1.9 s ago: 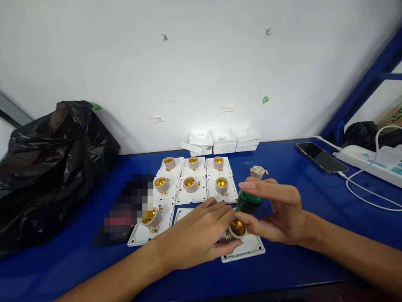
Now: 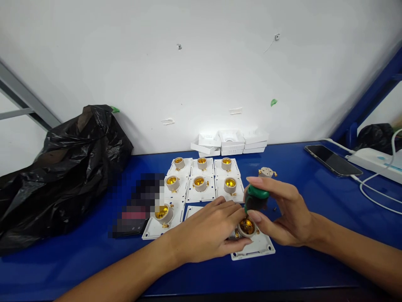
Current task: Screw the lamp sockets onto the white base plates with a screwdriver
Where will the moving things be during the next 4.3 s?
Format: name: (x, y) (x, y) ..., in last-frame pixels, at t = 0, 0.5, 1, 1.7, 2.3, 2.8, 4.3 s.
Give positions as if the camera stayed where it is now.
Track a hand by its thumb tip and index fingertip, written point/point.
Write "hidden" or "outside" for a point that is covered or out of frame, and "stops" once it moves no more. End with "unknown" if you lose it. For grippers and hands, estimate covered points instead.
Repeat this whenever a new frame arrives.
green and black screwdriver: (255, 200) (256, 202) (256, 194) (259, 199) (266, 193) (270, 193) (259, 195)
right hand: (250, 213)/(251, 176) (248, 210)/(259, 181) (251, 210)/(255, 172) (246, 212)/(259, 179) (248, 206)/(262, 172) (251, 199)/(259, 171) (249, 207)/(255, 176)

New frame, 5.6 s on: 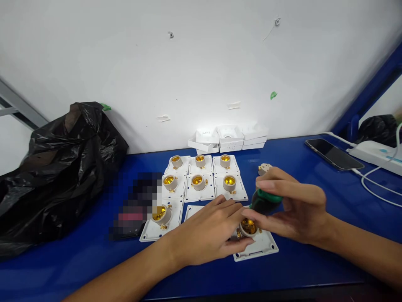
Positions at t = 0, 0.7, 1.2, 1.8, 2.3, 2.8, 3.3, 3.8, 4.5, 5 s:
green and black screwdriver: (264, 201) (259, 196) (261, 201) (263, 202) (256, 202) (255, 199) (254, 199) (256, 202) stops
left hand: (251, 245)/(250, 227) (253, 245)/(242, 236) (251, 244)/(244, 234) (252, 244)/(247, 233) (251, 244)/(247, 230) (252, 244)/(246, 232) (253, 244)/(245, 232) (252, 244)/(250, 226) (252, 244)/(244, 233) (252, 244)/(243, 235)
right hand: (246, 208)/(251, 182) (250, 210)/(251, 177) (250, 212)/(252, 177) (248, 209)/(249, 180) (249, 211)/(246, 180) (252, 212)/(248, 180) (251, 211)/(248, 182) (248, 210)/(247, 183) (252, 213)/(243, 190) (253, 214)/(247, 188)

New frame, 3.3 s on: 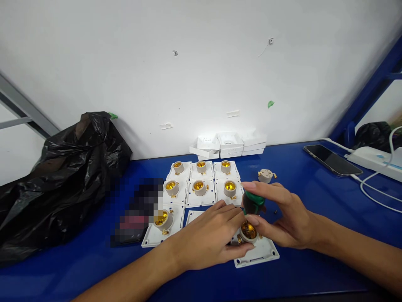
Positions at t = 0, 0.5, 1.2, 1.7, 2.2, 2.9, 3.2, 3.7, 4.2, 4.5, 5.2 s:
right hand: (250, 215)/(245, 186) (248, 214)/(244, 188) (251, 217)/(242, 194) (252, 217)/(244, 192) (251, 218)/(245, 191) (251, 217)/(246, 192) (251, 217)/(247, 194) (252, 217)/(245, 193) (251, 218)/(242, 194) (250, 218)/(241, 195) (249, 219)/(238, 198)

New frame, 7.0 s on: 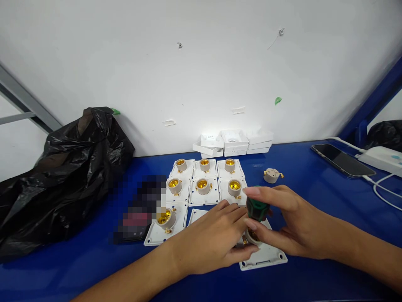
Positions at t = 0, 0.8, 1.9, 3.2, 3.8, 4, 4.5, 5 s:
green and black screwdriver: (257, 208) (255, 207) (256, 211) (255, 212) (255, 213) (255, 214) (255, 216) (256, 220)
left hand: (257, 249)/(248, 246) (256, 249)/(249, 243) (257, 252)/(249, 246) (256, 250)/(244, 250) (258, 250)/(244, 252) (258, 247)/(252, 243) (258, 249)/(253, 231) (260, 250)/(256, 230)
right hand: (252, 219)/(235, 195) (252, 219)/(233, 194) (252, 226)/(234, 203) (254, 227)/(233, 208) (253, 224)/(231, 206) (253, 225)/(230, 208) (252, 228)/(229, 205) (250, 235)/(222, 229)

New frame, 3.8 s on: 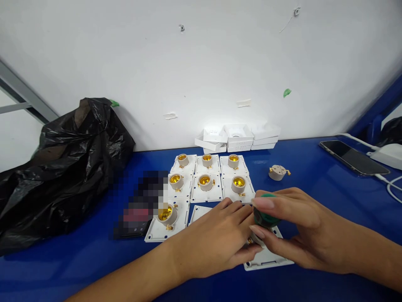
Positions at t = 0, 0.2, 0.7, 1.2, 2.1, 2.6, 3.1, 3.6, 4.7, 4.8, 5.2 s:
green and black screwdriver: (265, 214) (265, 215) (266, 217) (267, 221) (268, 236) (272, 232) (273, 216) (276, 212) (273, 195) (276, 195) (271, 199)
left hand: (263, 249)/(249, 251) (264, 247)/(256, 242) (264, 248)/(258, 229) (265, 250)/(261, 228) (262, 253)/(263, 229) (266, 260)/(279, 231) (267, 254)/(279, 219) (267, 253)/(275, 217) (264, 249)/(262, 234) (264, 249)/(262, 234) (262, 250)/(260, 240)
right hand: (261, 225)/(240, 206) (261, 226)/(238, 208) (260, 229)/(238, 205) (259, 237)/(229, 230) (256, 244)/(230, 258) (271, 249)/(239, 239) (262, 226)/(255, 213) (264, 224)/(260, 209) (268, 210)/(273, 174) (267, 210)/(279, 174) (271, 215)/(272, 174)

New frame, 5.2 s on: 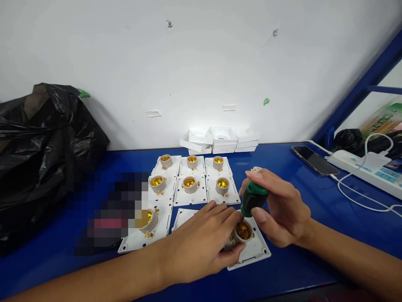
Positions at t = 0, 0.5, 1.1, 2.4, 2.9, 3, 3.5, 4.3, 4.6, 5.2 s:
green and black screwdriver: (252, 200) (254, 199) (256, 196) (257, 201) (255, 202) (254, 201) (254, 201) (265, 203) (284, 193) (288, 192)
left hand: (244, 248)/(242, 239) (246, 248)/(247, 234) (244, 249)/(247, 231) (241, 246)/(241, 238) (242, 247)/(242, 240) (242, 247)/(244, 236) (243, 247)/(245, 234) (245, 248)/(248, 231) (247, 250)/(245, 228) (247, 251)/(243, 228)
right hand: (252, 214)/(254, 176) (257, 211)/(255, 179) (256, 206)/(256, 175) (260, 214)/(247, 184) (257, 224)/(245, 187) (258, 219)/(244, 178) (255, 222)/(249, 184) (261, 222)/(272, 181) (250, 208)/(261, 161) (281, 210)/(307, 172)

